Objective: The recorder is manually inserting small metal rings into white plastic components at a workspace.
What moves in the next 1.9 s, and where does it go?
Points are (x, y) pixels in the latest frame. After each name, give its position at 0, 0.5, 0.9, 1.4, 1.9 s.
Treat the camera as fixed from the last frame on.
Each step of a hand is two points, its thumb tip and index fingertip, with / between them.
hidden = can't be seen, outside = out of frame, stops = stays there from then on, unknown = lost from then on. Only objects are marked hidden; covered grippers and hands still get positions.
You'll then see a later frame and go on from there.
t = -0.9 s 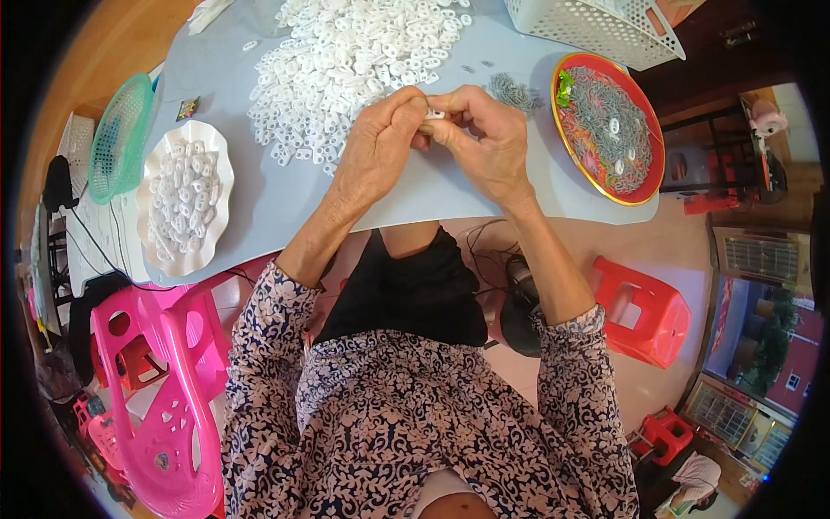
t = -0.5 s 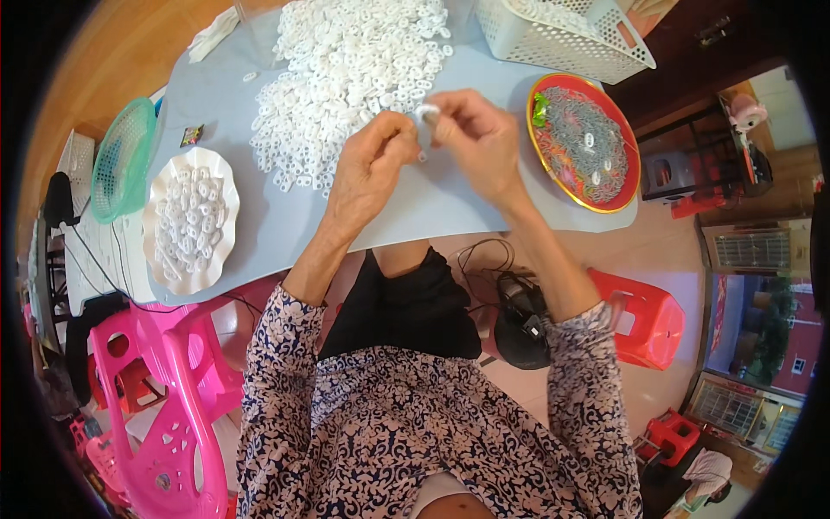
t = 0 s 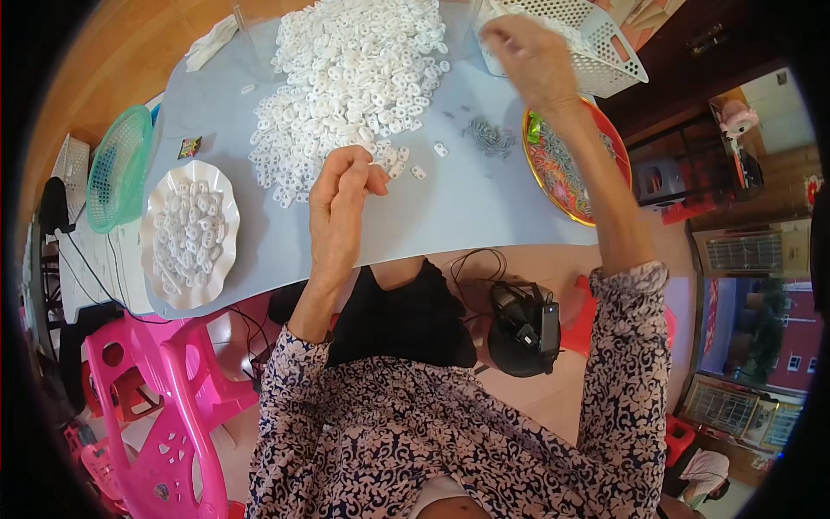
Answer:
left hand: (363, 161)/(377, 159) (374, 161)/(388, 165) (381, 164)/(393, 168) (385, 160)/(399, 167) (387, 151)/(401, 157)
right hand: (498, 42)/(496, 34) (434, 118)/(431, 112) (430, 132)/(434, 126) (431, 133)/(439, 127) (409, 166)/(415, 156)

